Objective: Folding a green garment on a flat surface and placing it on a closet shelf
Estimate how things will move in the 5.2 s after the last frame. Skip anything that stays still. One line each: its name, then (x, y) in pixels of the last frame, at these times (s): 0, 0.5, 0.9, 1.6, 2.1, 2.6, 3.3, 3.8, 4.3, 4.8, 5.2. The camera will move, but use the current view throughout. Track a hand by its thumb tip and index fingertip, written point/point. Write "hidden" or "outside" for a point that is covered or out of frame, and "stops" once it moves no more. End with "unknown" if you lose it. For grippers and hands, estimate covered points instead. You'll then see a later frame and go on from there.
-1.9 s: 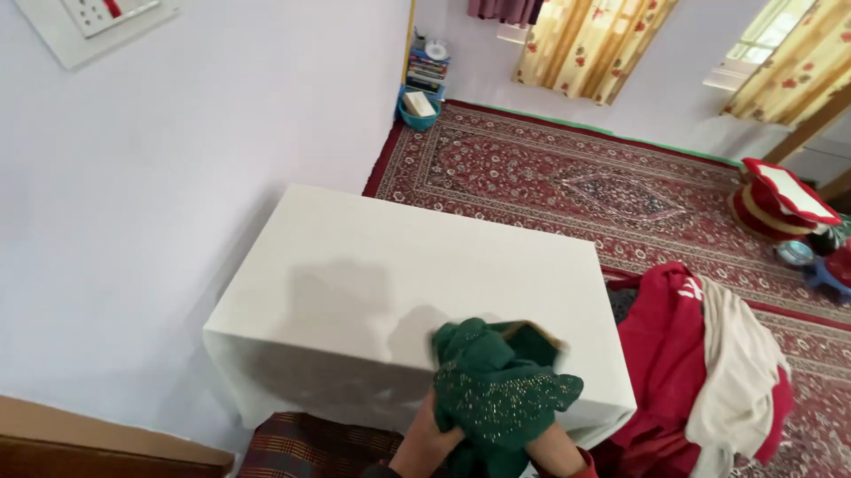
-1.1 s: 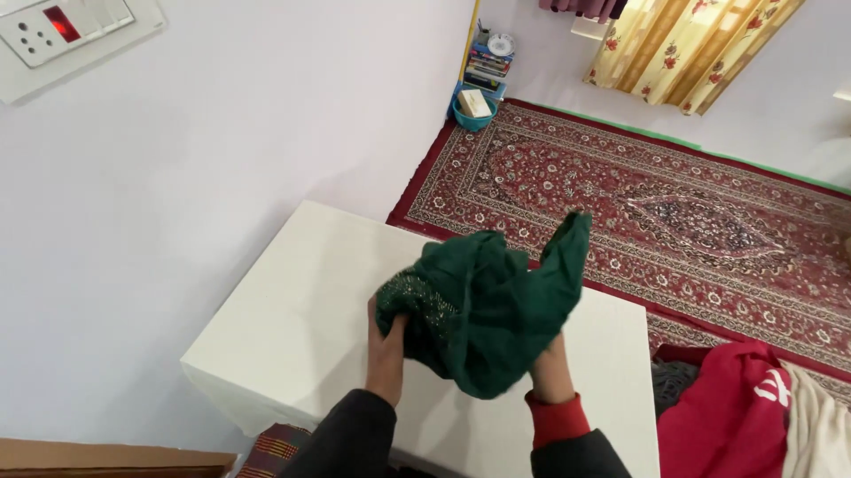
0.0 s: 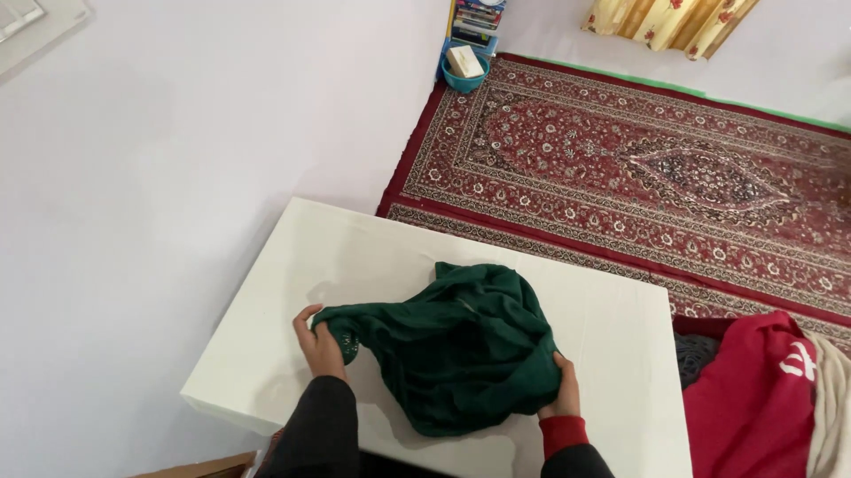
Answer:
green garment: (459, 348) (455, 342) (451, 354) (451, 372) (482, 389) (497, 384) (515, 338) (495, 301) (479, 307) (487, 302) (493, 318)
left hand: (319, 325)/(320, 308) (395, 336)/(396, 317) (435, 324)/(442, 296) (417, 313)/(425, 290) (479, 372)/(481, 361) (473, 325)/(473, 323) (439, 250)/(451, 245) (474, 333)/(485, 295) (471, 363)/(475, 355) (476, 339)/(473, 325) (427, 362)/(443, 338)
right hand: (558, 352)/(543, 350) (522, 362)/(523, 358) (476, 412)/(474, 405) (599, 412)/(616, 397) (687, 419)/(700, 414) (621, 415)/(615, 372) (735, 321)/(731, 311) (628, 330)/(652, 311) (574, 384)/(574, 378) (673, 359)/(667, 352) (633, 397)/(637, 392)

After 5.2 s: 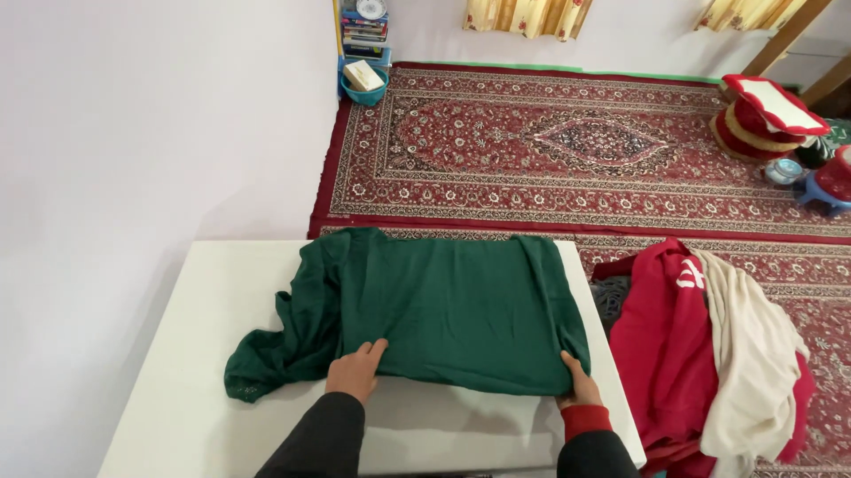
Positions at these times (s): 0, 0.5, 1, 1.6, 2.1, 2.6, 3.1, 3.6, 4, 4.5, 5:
green garment: (425, 312) (424, 324) (420, 334) (431, 330) (435, 336) (456, 342) (459, 358) (494, 372) (498, 363) (512, 364) (462, 360)
left hand: (372, 374)/(382, 346) (340, 411)/(348, 392) (360, 437)/(371, 421) (411, 424)/(418, 413) (416, 414)/(419, 419) (423, 460)/(427, 454) (508, 361)/(502, 351) (536, 263)/(529, 245) (544, 245)/(545, 240) (553, 278)/(567, 257) (460, 334)/(463, 314)
right hand: (564, 349)/(569, 344) (595, 391)/(598, 393) (598, 402)/(603, 405) (596, 408)/(600, 412) (603, 407)/(598, 416) (649, 441)/(650, 439) (630, 448)/(626, 451) (629, 459)/(628, 461) (630, 458)/(629, 453) (619, 442)/(631, 416) (578, 427)/(585, 397)

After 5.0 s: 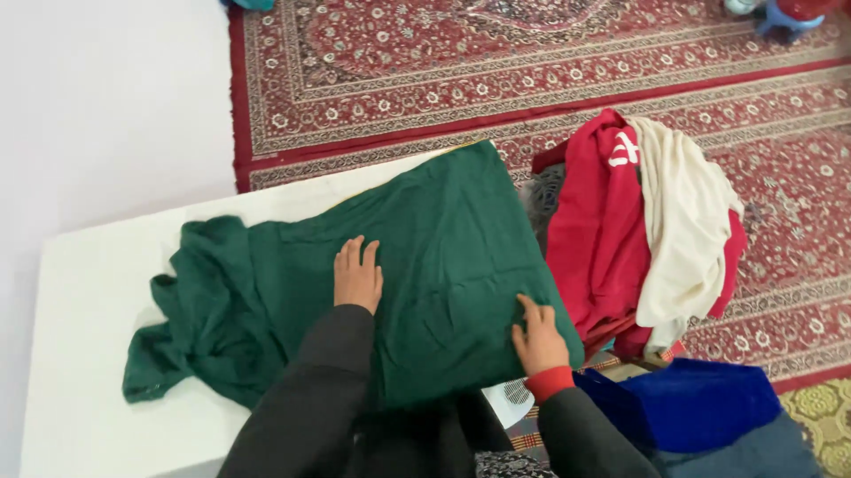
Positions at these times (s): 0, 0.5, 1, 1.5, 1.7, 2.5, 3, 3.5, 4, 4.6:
green garment: (386, 292) (362, 291) (360, 294) (358, 301) (350, 304) (323, 291) (345, 281) (356, 294) (361, 288) (310, 333)
left hand: (379, 265)/(378, 243) (375, 339)/(369, 313) (376, 340)/(371, 309) (311, 283)/(310, 258) (283, 256)/(287, 230) (228, 206)/(219, 188) (328, 301)/(327, 278) (273, 376)/(254, 364) (281, 409)/(270, 401) (242, 366)/(198, 344)
right hand: (513, 329)/(518, 299) (489, 337)/(473, 313) (466, 352)/(449, 322) (444, 284)/(439, 269) (400, 235)/(398, 228) (349, 175)/(347, 166) (390, 270)/(373, 265) (449, 310)/(441, 284) (413, 359)/(407, 341) (198, 255)/(191, 245)

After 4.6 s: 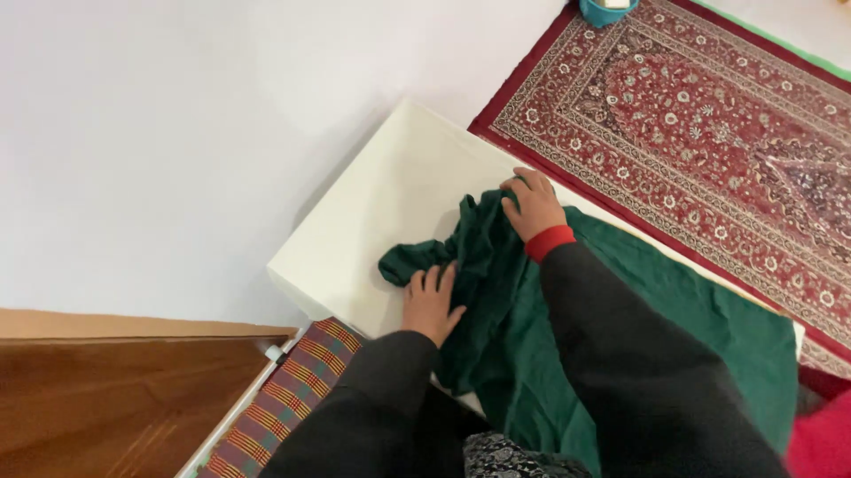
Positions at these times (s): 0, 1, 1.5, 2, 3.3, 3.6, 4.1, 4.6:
green garment: (532, 332) (490, 293) (480, 268) (436, 238) (414, 235) (472, 221) (506, 271) (506, 287)
left hand: (458, 303)/(448, 261) (336, 268)/(330, 231) (326, 246)/(322, 239) (273, 260)/(264, 239) (274, 227)/(271, 216) (288, 244)/(283, 221) (461, 339)/(477, 322) (544, 446)/(552, 439)
right hand: (505, 200)/(504, 188) (501, 166)/(511, 152) (509, 117)/(513, 110) (422, 116)/(415, 104) (383, 102)/(379, 97) (378, 157)/(362, 133) (550, 289)/(567, 262) (574, 373)/(597, 343)

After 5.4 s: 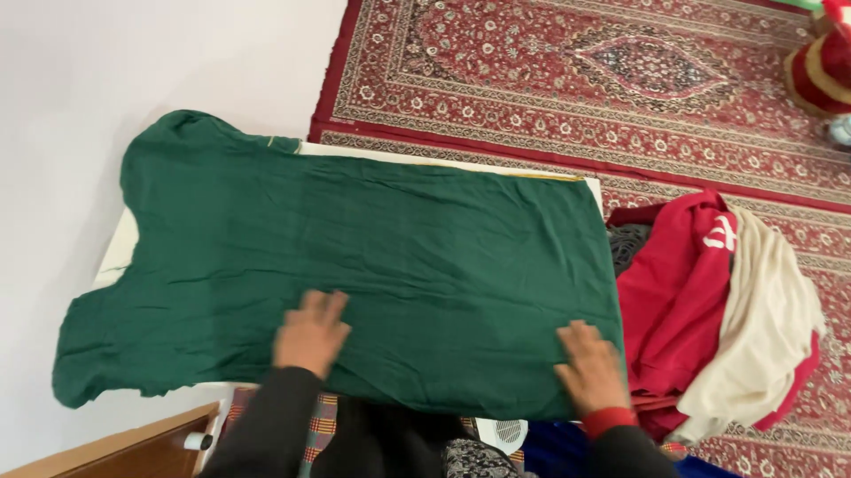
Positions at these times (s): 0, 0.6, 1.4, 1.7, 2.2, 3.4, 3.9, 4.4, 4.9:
green garment: (366, 276) (377, 277) (385, 304) (384, 301) (335, 271) (348, 262) (341, 257) (393, 253) (409, 253)
left hand: (347, 331)/(342, 300) (357, 308)/(365, 276) (316, 205)/(319, 173) (310, 198)/(317, 161) (426, 231)/(429, 195) (424, 227)/(432, 192) (418, 316)/(434, 289) (282, 370)/(286, 354) (252, 359)/(261, 344)
right hand: (557, 367)/(561, 331) (389, 316)/(376, 282) (383, 226)/(376, 193) (435, 200)/(445, 168) (507, 261)/(506, 227) (434, 329)/(443, 287) (575, 379)/(606, 359) (378, 397)/(363, 368) (346, 349)/(343, 347)

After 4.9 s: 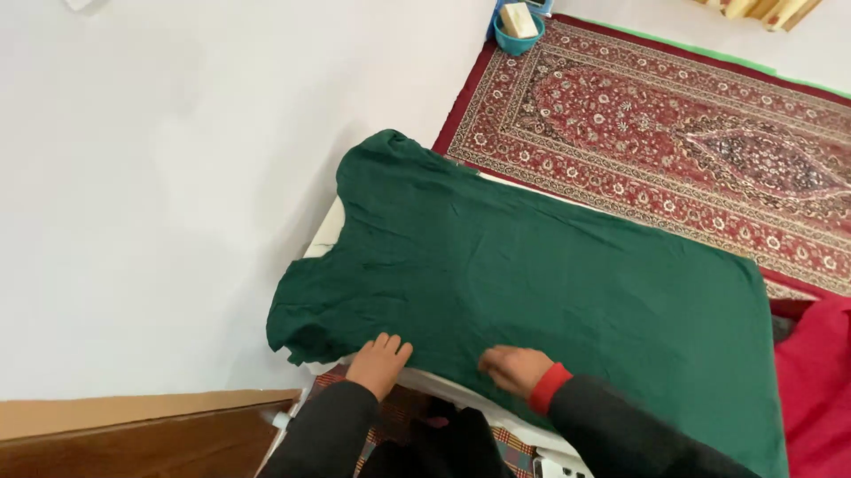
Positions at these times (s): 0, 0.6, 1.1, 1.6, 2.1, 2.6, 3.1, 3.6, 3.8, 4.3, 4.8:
green garment: (519, 299) (517, 301) (497, 285) (492, 278) (508, 311) stops
left hand: (394, 361)/(404, 350) (391, 334)/(367, 303) (359, 311)/(333, 287) (332, 290)/(304, 260) (350, 290)/(348, 255) (346, 300)/(346, 262) (345, 297)/(346, 254) (441, 287)/(431, 255) (445, 288)/(441, 249) stops
right hand: (494, 373)/(489, 371) (535, 225)/(543, 200) (402, 306)/(384, 274) (397, 258)/(392, 224) (351, 205)/(337, 178) (342, 248)/(334, 216) (438, 183)/(448, 155) (453, 272)/(443, 243) (489, 228)/(485, 199) (460, 264)/(454, 231) (473, 281)/(484, 248)

